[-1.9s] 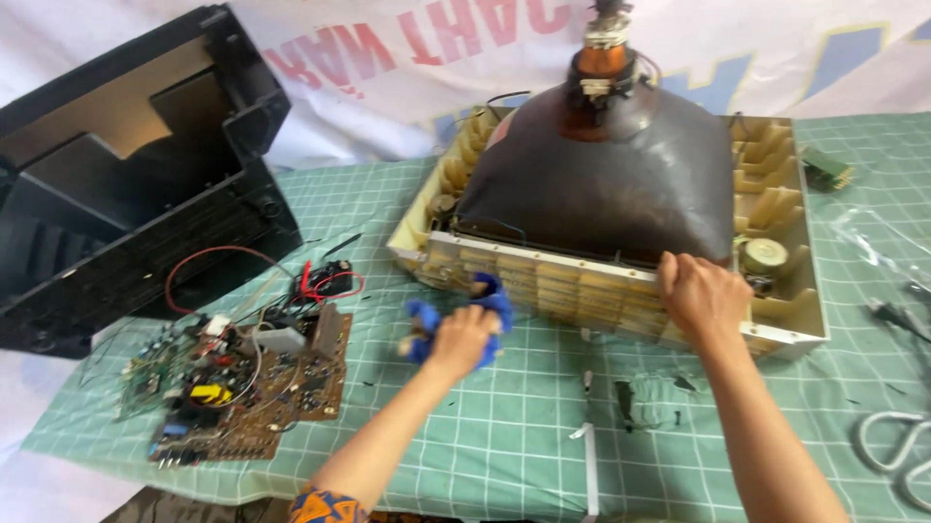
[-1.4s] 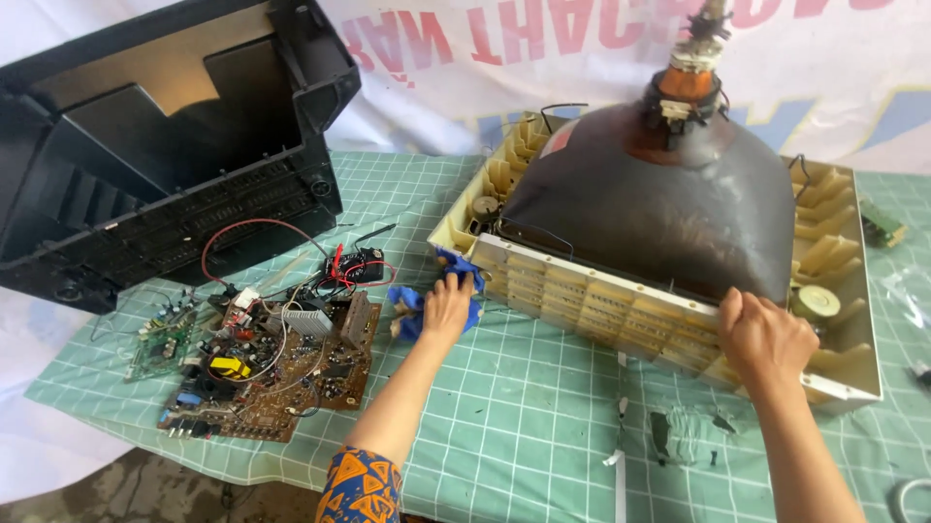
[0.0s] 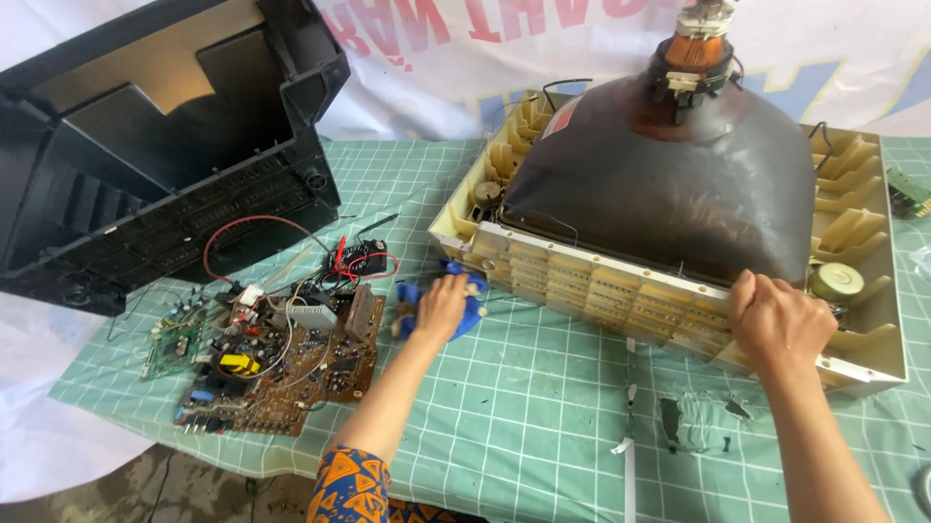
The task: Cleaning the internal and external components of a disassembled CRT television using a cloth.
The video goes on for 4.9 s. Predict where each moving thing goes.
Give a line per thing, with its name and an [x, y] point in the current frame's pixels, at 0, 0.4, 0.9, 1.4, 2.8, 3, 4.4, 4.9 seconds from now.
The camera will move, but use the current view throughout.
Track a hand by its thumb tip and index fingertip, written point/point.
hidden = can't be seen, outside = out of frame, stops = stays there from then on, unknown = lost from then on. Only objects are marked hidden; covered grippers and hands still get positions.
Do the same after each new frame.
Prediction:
blue patterned cloth: [441, 302] [444, 297] [613, 344] [668, 347] [640, 357] [669, 367] [435, 384] [429, 383]
left hand: [456, 290]/[459, 275] [472, 287]/[468, 285] [656, 357]/[655, 347] [746, 367]/[735, 368] [686, 375]/[694, 365] [712, 380]/[726, 373] [447, 387]/[442, 366] [441, 387]/[436, 364]
right hand: [759, 271]/[760, 312] [756, 278]/[759, 302] [729, 273]/[741, 299] [729, 275]/[744, 299] [718, 274]/[732, 296] [725, 276]/[742, 298] [762, 269]/[769, 295] unknown

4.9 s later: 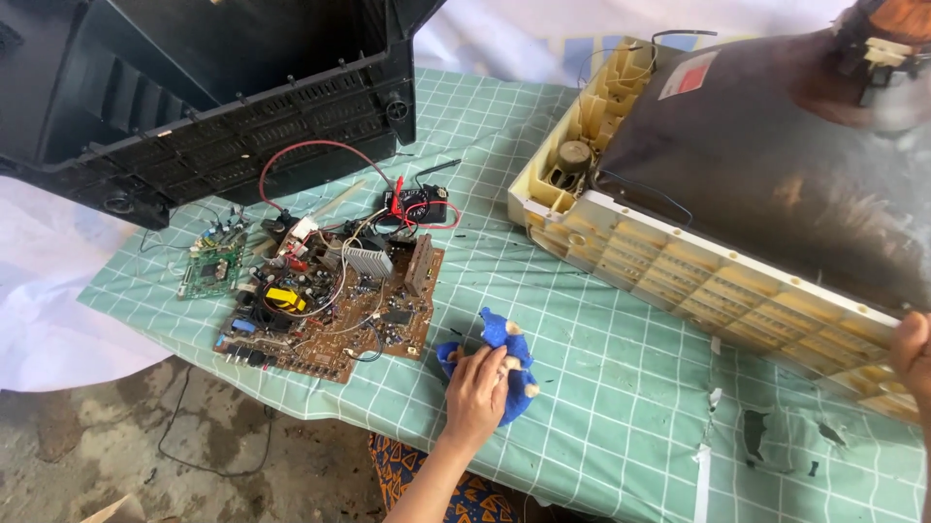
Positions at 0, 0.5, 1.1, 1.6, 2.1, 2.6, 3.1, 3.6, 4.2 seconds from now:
blue patterned cloth: [492, 366] [488, 367] [493, 364] [501, 363] [489, 359] [497, 371] [557, 369] [628, 392] [866, 470]
left hand: [503, 371]/[502, 347] [502, 369]/[501, 349] [505, 369]/[497, 342] [505, 371]/[498, 346] [492, 370]/[480, 349] [501, 380]/[494, 358] [552, 380]/[549, 351] [621, 398]/[614, 362] [871, 458]/[848, 415]

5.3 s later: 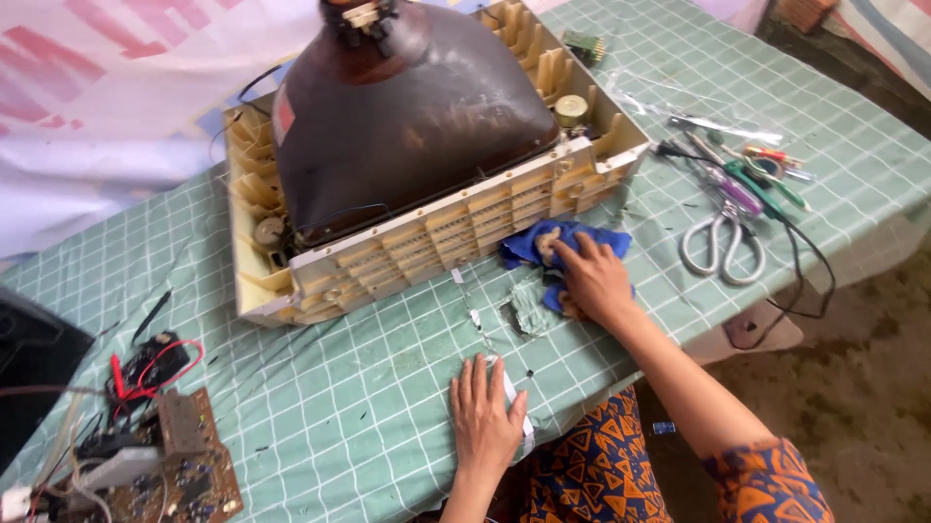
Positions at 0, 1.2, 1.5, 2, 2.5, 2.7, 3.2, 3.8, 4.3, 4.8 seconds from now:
blue patterned cloth: [564, 259] [658, 237] [673, 301] [812, 337] [379, 369] [367, 380] [240, 449] [212, 382] [193, 349] [233, 369]
left hand: [526, 395]/[498, 359] [525, 397]/[497, 364] [524, 400]/[496, 365] [520, 399]/[489, 365] [411, 411]/[362, 383] [408, 409]/[384, 378] [265, 470]/[253, 458] [237, 384]/[229, 371] [228, 354]/[215, 343] [254, 384]/[242, 378]
right hand: [578, 269]/[563, 237] [651, 243]/[650, 223] [677, 318]/[669, 293] [799, 351]/[791, 316] [422, 397]/[407, 347] [432, 422]/[408, 369] [445, 412]/[431, 369] [448, 410]/[428, 374] [449, 405]/[434, 376] [453, 404]/[439, 381]

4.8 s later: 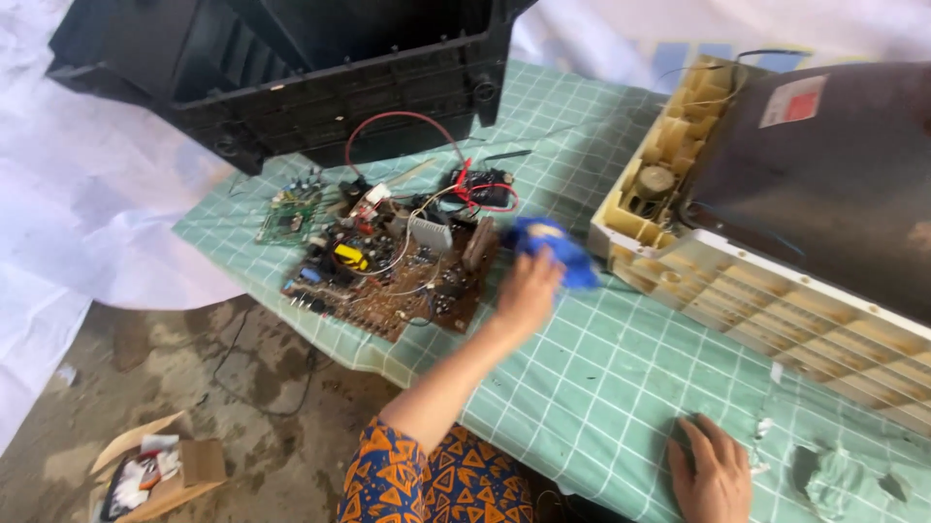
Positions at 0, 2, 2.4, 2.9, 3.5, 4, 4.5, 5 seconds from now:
blue patterned cloth: [548, 253] [271, 234] [253, 229] [263, 248] stops
black plastic TV rear cover: [298, 61] [298, 61] [298, 61] [298, 61] [339, 21] [354, 63] stops
left hand: [545, 274]/[540, 262] [296, 261]/[271, 226] [258, 270]/[240, 255] [235, 158]/[191, 171] [299, 150]/[270, 104] [314, 203]/[293, 191] [302, 204]/[296, 202] [303, 205]/[295, 200]
right hand: [670, 447]/[682, 421] [725, 425]/[734, 409] [605, 372]/[608, 342] [525, 65]/outside [536, 34]/outside [534, 144]/[553, 120] [529, 175]/[546, 162] [529, 181]/[546, 168]

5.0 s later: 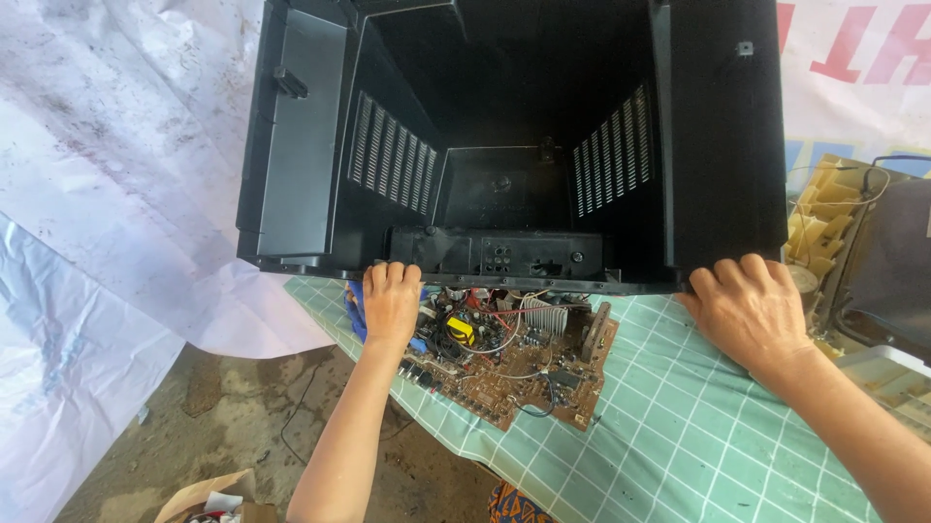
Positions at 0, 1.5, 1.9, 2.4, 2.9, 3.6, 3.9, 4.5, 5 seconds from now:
blue patterned cloth: [359, 312] [359, 312] [359, 312] [380, 312] [407, 251] [417, 240] [389, 236] [408, 240] [451, 246]
black plastic TV rear cover: [509, 145] [491, 131] [492, 142] [504, 134] [490, 134] [514, 120] [522, 114] [510, 120] [514, 121]
left hand: [415, 279]/[410, 275] [399, 226]/[397, 176] [400, 254]/[406, 195] [393, 326]/[357, 297] [425, 243]/[412, 219] [464, 227]/[464, 216] [439, 219]/[437, 212] [440, 226]/[440, 214] [474, 241]/[484, 225]
right hand: [685, 295]/[708, 283] [679, 151]/[712, 59] [581, 185]/[603, 156] [567, 168]/[603, 163] [551, 172]/[584, 170] [547, 184]/[578, 177] [543, 181]/[578, 179] stops

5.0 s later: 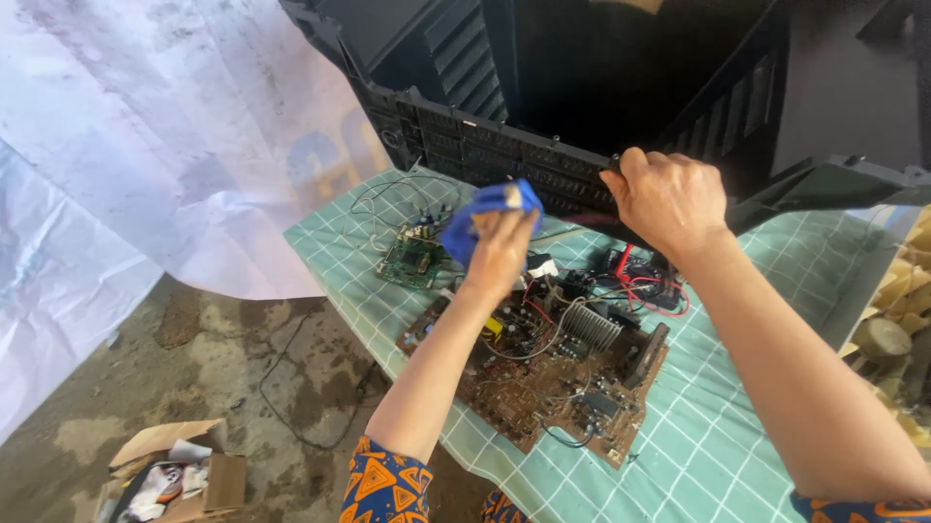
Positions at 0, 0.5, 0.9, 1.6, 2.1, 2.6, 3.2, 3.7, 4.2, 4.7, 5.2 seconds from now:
blue patterned cloth: [490, 218] [512, 210] [498, 209] [412, 217] [423, 198] [407, 189] [407, 213] [450, 200] [439, 172] [368, 170] [378, 180]
black plastic TV rear cover: [611, 94] [616, 99] [627, 93] [614, 94] [587, 91] [603, 94] [587, 92] [587, 93] [597, 88] [598, 90] [606, 87]
left hand: [514, 218]/[529, 204] [555, 224]/[570, 214] [538, 218]/[550, 206] [435, 220]/[441, 196] [462, 199]/[473, 181] [437, 195]/[446, 179] [434, 214]/[444, 199] [457, 197]/[464, 176] [467, 178]/[446, 152] [422, 163]/[428, 149] [401, 184]/[403, 155]
right hand: [603, 172]/[642, 179] [605, 175]/[641, 183] [603, 175]/[639, 181] [596, 176]/[633, 184] [590, 177]/[628, 181] [595, 181]/[634, 186] [594, 184]/[631, 187] stops

